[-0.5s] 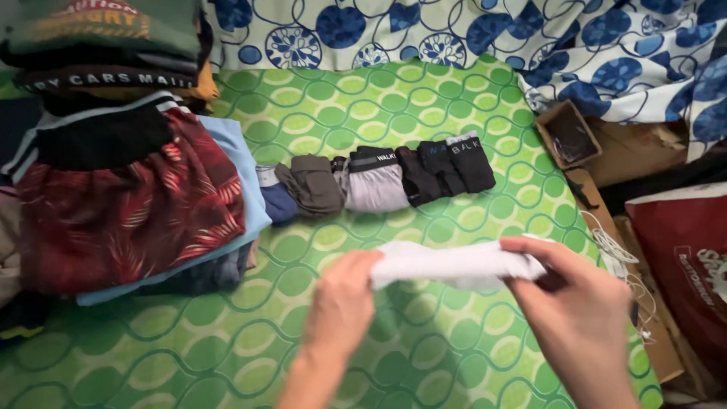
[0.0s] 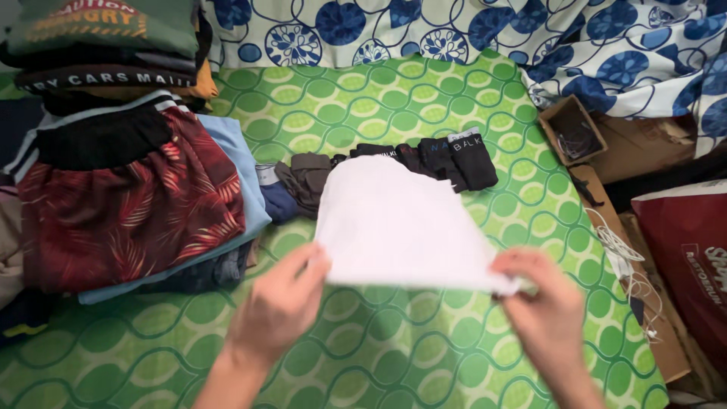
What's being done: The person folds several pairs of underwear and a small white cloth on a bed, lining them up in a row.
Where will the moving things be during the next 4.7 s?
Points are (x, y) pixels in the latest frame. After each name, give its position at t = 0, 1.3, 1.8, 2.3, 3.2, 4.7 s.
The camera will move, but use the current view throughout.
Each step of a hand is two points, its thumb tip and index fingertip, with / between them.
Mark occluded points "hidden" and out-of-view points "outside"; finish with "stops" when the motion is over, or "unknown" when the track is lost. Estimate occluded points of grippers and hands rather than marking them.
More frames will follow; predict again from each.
small white cloth: (402, 227) (379, 297) (384, 297) (406, 301) (414, 305) (512, 153)
left hand: (319, 274)/(327, 256) (313, 261)/(309, 268) (336, 276)/(322, 273) (355, 287)/(360, 280) (402, 307)/(399, 269) (476, 211)/(475, 172)
right hand: (500, 289)/(494, 267) (435, 280)/(439, 280) (421, 291)/(443, 290) (431, 297)/(426, 282) (433, 289)/(418, 290) (485, 166)/(490, 146)

